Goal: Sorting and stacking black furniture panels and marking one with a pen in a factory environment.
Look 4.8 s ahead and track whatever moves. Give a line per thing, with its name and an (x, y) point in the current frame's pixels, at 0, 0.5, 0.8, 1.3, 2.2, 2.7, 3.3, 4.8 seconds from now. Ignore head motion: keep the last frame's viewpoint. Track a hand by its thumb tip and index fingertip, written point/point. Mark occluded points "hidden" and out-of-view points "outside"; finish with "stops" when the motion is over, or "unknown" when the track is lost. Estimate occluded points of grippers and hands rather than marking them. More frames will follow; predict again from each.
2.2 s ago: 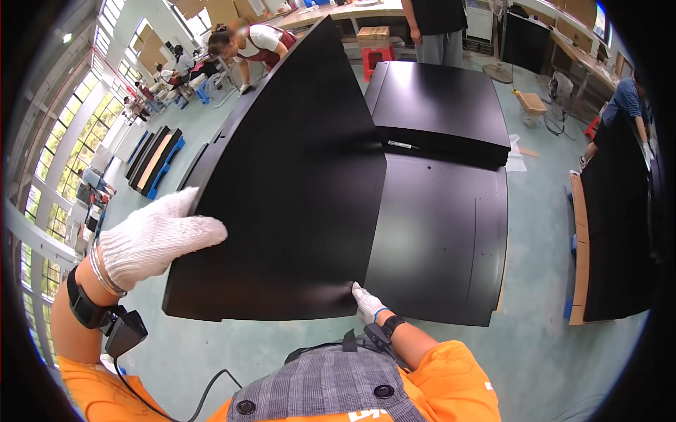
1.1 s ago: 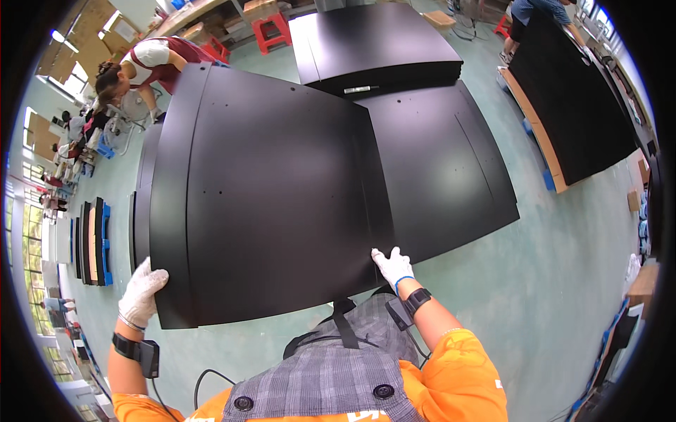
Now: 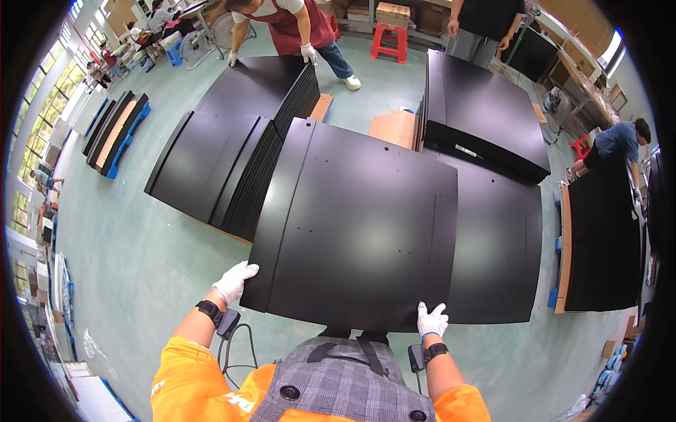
large black furniture panel: (357, 227) (357, 227) (359, 231) (359, 236) (363, 231) (362, 228) (359, 232) (302, 203)
left hand: (256, 268)/(263, 267) (257, 267)/(262, 268) (261, 267)/(258, 265) (265, 272)/(268, 268) (271, 276)/(271, 271) (271, 280)/(272, 280) (272, 284)/(269, 287) (221, 238)/(229, 251)
right hand: (421, 305)/(446, 305) (422, 307)/(446, 306) (427, 308)/(448, 307) (457, 315)/(450, 316) (411, 292)/(431, 284) (347, 204)/(354, 187) (444, 231)/(461, 222) (429, 189)/(425, 192)

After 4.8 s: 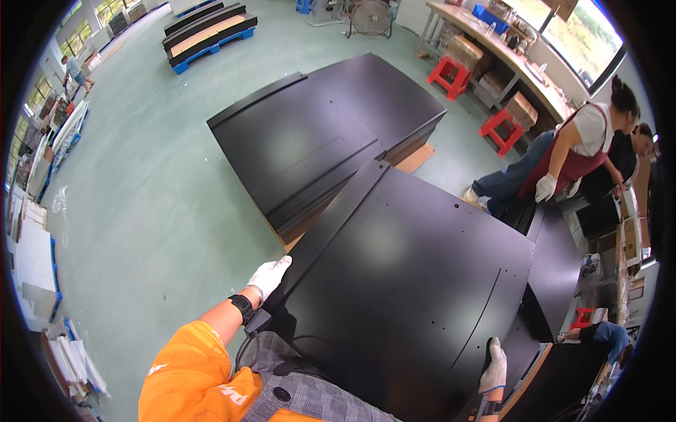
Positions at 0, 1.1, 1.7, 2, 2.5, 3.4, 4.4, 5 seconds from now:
large black furniture panel: (399, 290) (395, 196) (378, 189) (366, 169) (340, 138) (269, 105) (279, 143) (299, 163)
left hand: (289, 259)/(282, 267) (293, 187)/(292, 201) (293, 192)/(292, 206) (292, 183)/(295, 193) (210, 28)/(245, 47) (190, 53)/(201, 54) (210, 103)/(211, 107) (238, 123)/(235, 128)
right hand: (497, 342)/(489, 338) (401, 77)/(403, 81) (327, 40)/(333, 46) (308, 35)/(308, 40) (286, 25)/(298, 43) (276, 212)/(273, 225) (287, 251)/(278, 257) (321, 266)/(313, 270)

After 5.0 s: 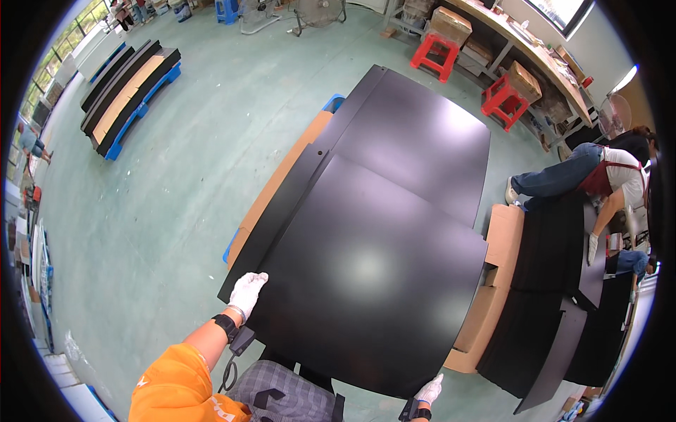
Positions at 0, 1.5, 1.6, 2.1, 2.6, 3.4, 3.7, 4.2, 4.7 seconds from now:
large black furniture panel: (364, 276) (358, 264) stops
left hand: (265, 276)/(263, 281) (263, 291)/(230, 260) (264, 292)/(232, 261) (261, 291)/(233, 261) (248, 300)/(222, 292) (250, 298)/(241, 297) (259, 287)/(255, 288) (312, 302)/(305, 303) (469, 386)/(466, 382)
right hand: (442, 373)/(430, 373) (440, 310)/(451, 312) (442, 310)/(454, 312) (440, 314)/(452, 317) (425, 314)/(442, 311) (413, 353)/(411, 352) (398, 410)/(395, 412) outside outside

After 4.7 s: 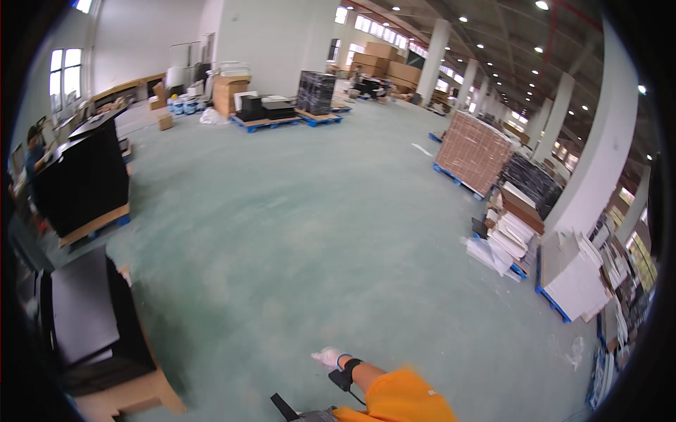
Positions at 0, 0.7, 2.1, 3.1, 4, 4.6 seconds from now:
left hand: outside (124, 307)/(127, 316) (109, 263)/(109, 266) (115, 244)/(118, 250) (106, 281)/(109, 289) (88, 275)/(92, 281)
right hand: (308, 355)/(316, 363) (318, 302)/(322, 304) (215, 191)/(217, 196) (189, 176)/(188, 178) (128, 190)/(130, 192) (105, 194)/(106, 196)

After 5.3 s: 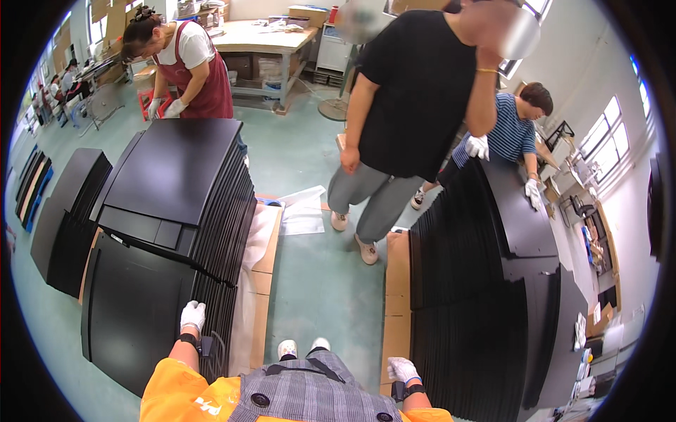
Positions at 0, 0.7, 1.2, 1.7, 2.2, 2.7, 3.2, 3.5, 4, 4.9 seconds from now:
left hand: (201, 304)/(196, 303) (207, 254)/(193, 251) (194, 235)/(187, 244) (222, 180)/(213, 176) (270, 140)/(264, 134) (301, 125)/(296, 123) (298, 128)/(299, 129) (295, 124)/(295, 125) (314, 126)/(314, 127) (324, 127)/(326, 129)
right hand: (391, 360)/(386, 363) (339, 235)/(339, 244) (335, 137)/(326, 150) (404, 131)/(397, 130) (453, 119)/(465, 124) (461, 148)/(469, 154) (444, 104)/(458, 109) (434, 93)/(449, 99) (436, 98)/(451, 100) (450, 88)/(466, 87)

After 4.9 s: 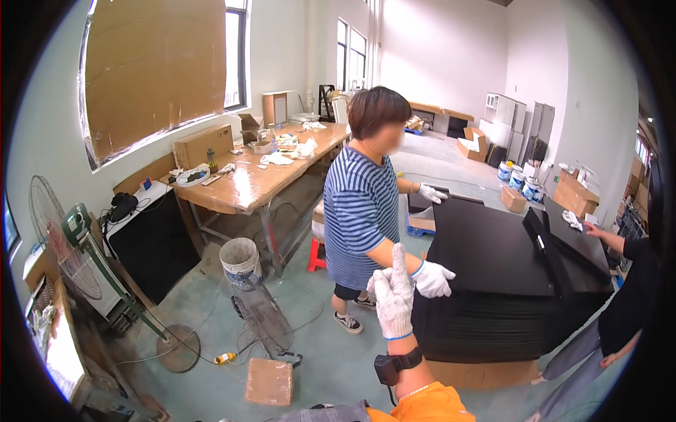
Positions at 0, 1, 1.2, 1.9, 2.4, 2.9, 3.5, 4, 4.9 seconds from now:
left hand: (234, 417)/(233, 413) (267, 384)/(266, 379) (264, 386)/(263, 380) outside outside outside (94, 395)/(83, 393) (82, 374)/(71, 368) (89, 388)/(82, 378)
right hand: (378, 277)/(400, 247) (467, 354)/(504, 338) (469, 350)/(507, 332) (339, 264)/(352, 237) (226, 282)/(228, 257) (160, 309)/(160, 301) (138, 308)/(141, 309) (128, 312)/(136, 305) (145, 273)/(155, 270)

